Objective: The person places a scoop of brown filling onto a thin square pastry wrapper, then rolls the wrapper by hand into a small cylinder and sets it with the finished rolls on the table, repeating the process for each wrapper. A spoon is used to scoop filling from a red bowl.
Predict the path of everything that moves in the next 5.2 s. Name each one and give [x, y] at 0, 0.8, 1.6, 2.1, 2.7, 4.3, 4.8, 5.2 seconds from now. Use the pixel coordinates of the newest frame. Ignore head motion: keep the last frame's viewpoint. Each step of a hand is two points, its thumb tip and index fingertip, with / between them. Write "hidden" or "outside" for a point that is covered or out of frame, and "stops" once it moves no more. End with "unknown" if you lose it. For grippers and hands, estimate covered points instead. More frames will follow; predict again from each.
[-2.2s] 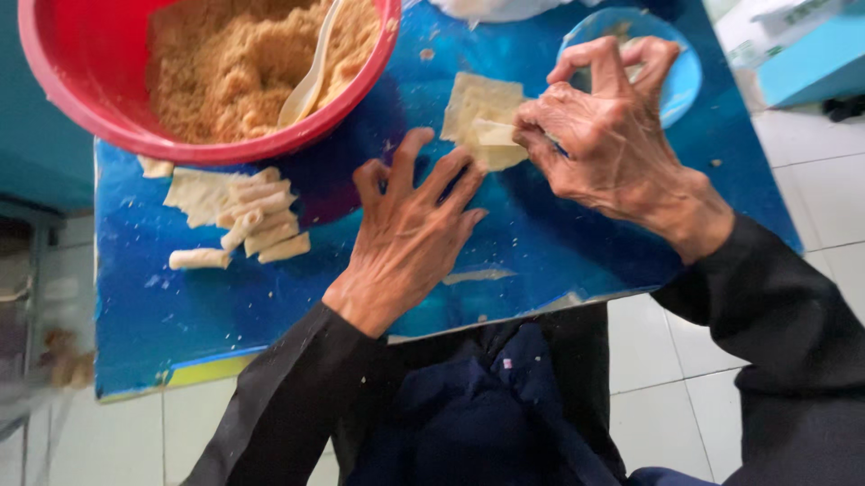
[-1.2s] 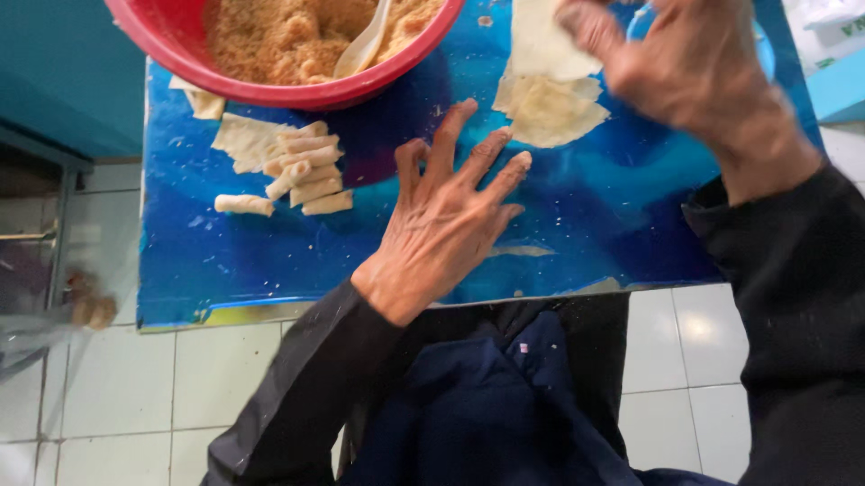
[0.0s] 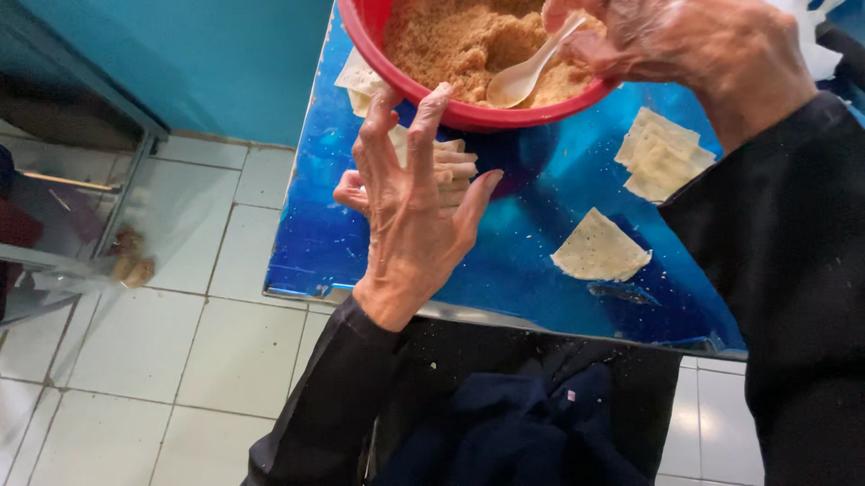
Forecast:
white plastic spoon: [532, 65] [528, 77] [524, 84] [577, 154] [649, 245] [540, 111] stops
left hand: [493, 183]/[441, 96] [495, 186]/[439, 94] [495, 187]/[434, 98] [495, 191]/[461, 137] [553, 282]/[543, 254] [556, 287]/[549, 262] [568, 281]/[565, 263] [578, 291]/[583, 269]
right hand: [562, 38]/[562, 25] [542, 47]/[543, 40] [549, 48]/[551, 49] unknown

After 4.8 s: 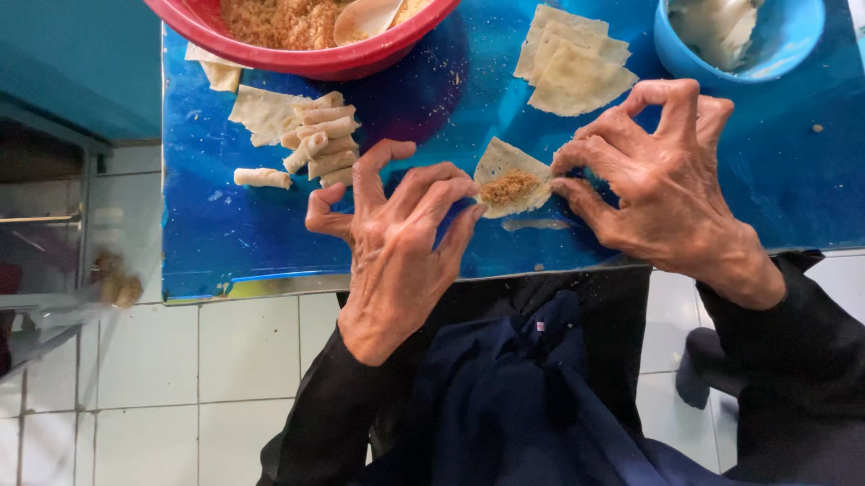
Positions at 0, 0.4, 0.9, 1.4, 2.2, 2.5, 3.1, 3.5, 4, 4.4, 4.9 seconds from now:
thin pastry wrapper: [512, 181] [516, 179] [506, 175] [507, 170] [504, 163] [504, 161] [507, 156] [505, 156] [506, 147] [491, 128] [520, 180]
left hand: [477, 209]/[468, 191] [490, 217]/[487, 194] [495, 211]/[492, 196] [497, 193]/[489, 182] [494, 194]/[498, 167] [494, 182]/[496, 159] [487, 178]/[493, 153] [479, 168]/[490, 147] [473, 169]/[479, 126] [435, 146]/[455, 86] [496, 191]/[493, 171]
right hand: [556, 190]/[565, 164] [558, 196]/[556, 178] [534, 202]/[530, 182] [515, 226]/[517, 186] [525, 194]/[518, 166] [519, 185]/[512, 159] [523, 180]/[521, 156] [527, 167]/[527, 153] [536, 169]/[530, 136] [513, 154]/[514, 104] [531, 191]/[530, 152]

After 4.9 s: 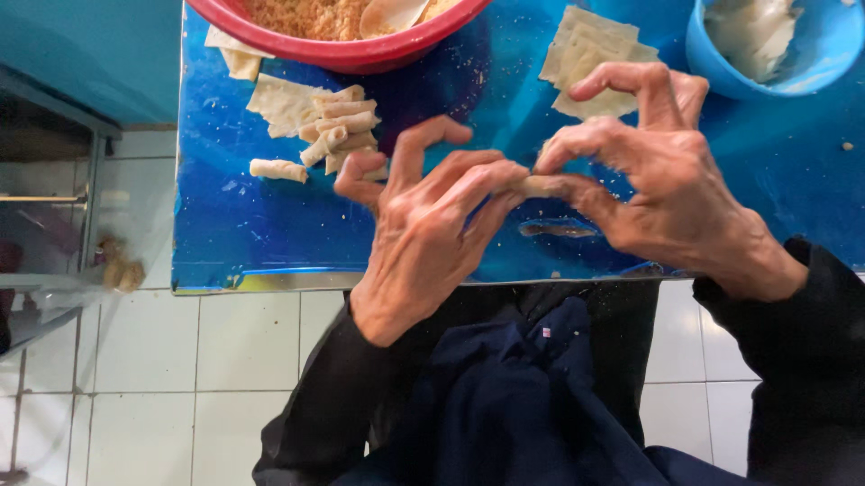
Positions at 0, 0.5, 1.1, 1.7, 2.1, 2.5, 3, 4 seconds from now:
white plastic spoon: [396, 12] [396, 12] [396, 12] [396, 12] [396, 12] outside outside outside
thin pastry wrapper: [539, 186] [284, 92] [268, 79] stops
thin pastry wrapper: [599, 78] [593, 72] [614, 31] [516, 66] [479, 164] stops
left hand: [515, 198]/[514, 178] [313, 149]/[300, 122] [585, 172]/[561, 93] [534, 187]/[508, 132] [342, 73]/[249, 19] [392, 109]/[288, 36] [389, 107]/[278, 43] [410, 125]/[360, 85]
right hand: [550, 199]/[552, 159] [628, 110]/[639, 99] [657, 30]/[655, 26] [553, 94]/[561, 76] outside outside outside outside

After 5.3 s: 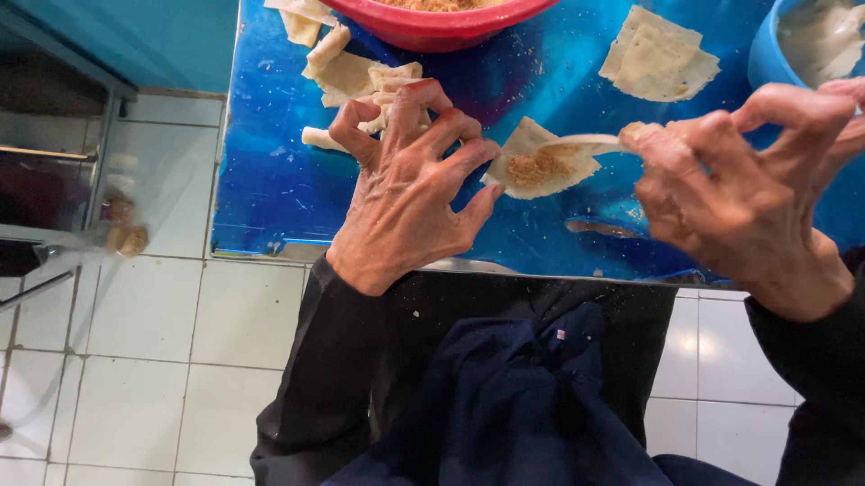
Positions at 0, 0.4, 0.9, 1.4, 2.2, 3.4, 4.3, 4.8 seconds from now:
white plastic spoon: [584, 143] outside [453, 0] stops
thin pastry wrapper: [539, 162] [537, 163] [541, 165] [546, 165] [540, 160] [534, 152] [529, 146] [533, 141]
left hand: [496, 196]/[488, 159] [486, 208]/[467, 170] [488, 193]/[480, 181] [510, 195]/[506, 181] [522, 191]/[521, 187] [517, 164]/[530, 137] [513, 162]/[526, 131] [506, 157]/[518, 140]
right hand: [657, 171]/[651, 138] [696, 28]/[701, 2] [607, 159]/[616, 130] [591, 180]/[598, 157] [571, 193]/[561, 168] [545, 176]/[544, 156] [546, 164]/[547, 151] [549, 157]/[556, 147]

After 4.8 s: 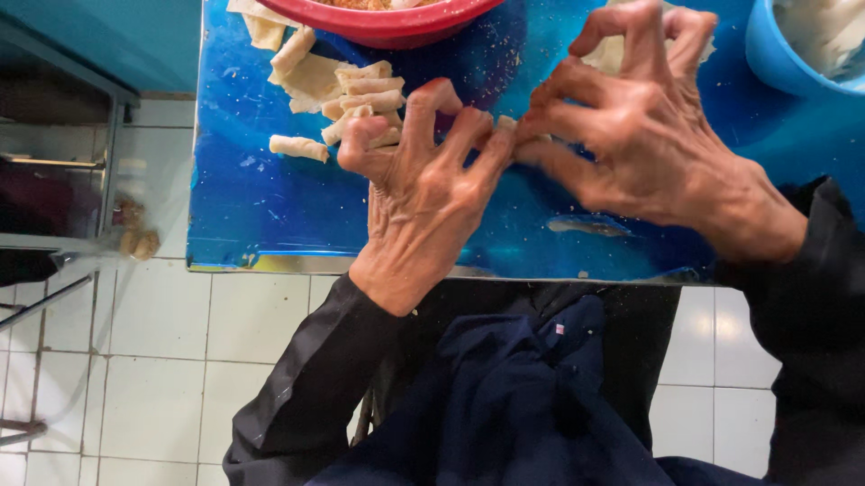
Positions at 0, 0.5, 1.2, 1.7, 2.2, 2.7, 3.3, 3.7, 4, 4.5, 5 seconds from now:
thin pastry wrapper: [511, 136] [517, 143] [511, 138] [518, 118] [514, 111] [511, 138] [516, 158] [521, 160] [501, 164] [488, 160] [493, 163]
left hand: [483, 154]/[494, 136] [492, 149]/[494, 131] [482, 151]/[483, 118] [475, 147]/[484, 116] [476, 120]/[480, 102] [506, 162]/[495, 134] [519, 183]/[509, 146] [513, 171]/[499, 141] [491, 169]/[478, 144] [479, 164]/[450, 130] [486, 164]/[456, 132]
right hand: [528, 153]/[536, 141] [536, 151]/[541, 141] [547, 162]/[530, 128] [531, 155]/[524, 95] [534, 128]/[524, 98] [533, 153]/[525, 120] [532, 176]/[534, 145] [547, 153]/[551, 134] [803, 88]/[800, 67] [815, 120]/[832, 98] [854, 117]/outside

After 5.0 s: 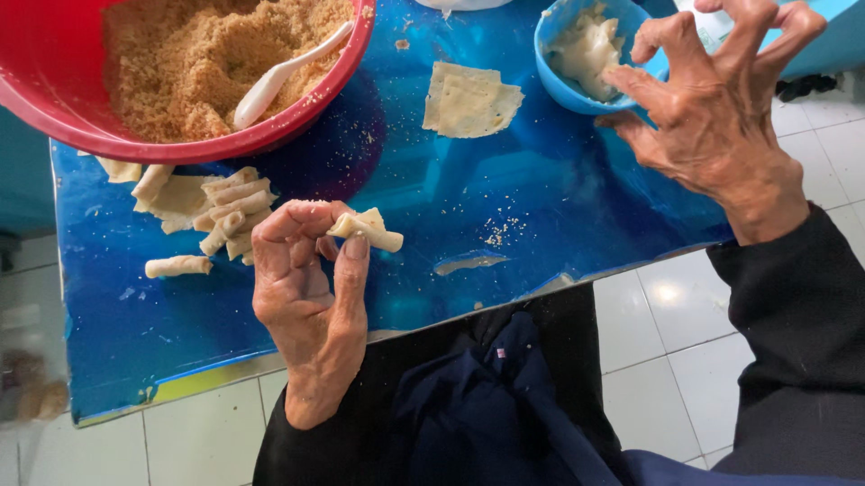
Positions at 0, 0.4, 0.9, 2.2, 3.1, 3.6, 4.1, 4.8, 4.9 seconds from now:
thin pastry wrapper: [366, 229] [368, 229] [369, 229] [367, 219] [381, 210] [386, 212] [393, 219] [399, 228] [400, 230]
left hand: [361, 232]/[325, 213] [365, 235]/[326, 216] [365, 234]/[325, 215] [364, 230]/[321, 203] [383, 228]/[335, 197] [387, 233]/[345, 201] [393, 234]/[356, 210] [399, 241]/[365, 214] [401, 245]/[370, 218]
right hand: [645, 118]/[650, 94] [638, 123]/[640, 108] [628, 128]/[642, 110] [501, 241]/[496, 207] [408, 219]/[392, 215] [410, 226]/[392, 215] [415, 227]/[429, 207] [400, 243]/[409, 195] [403, 252]/[404, 198]

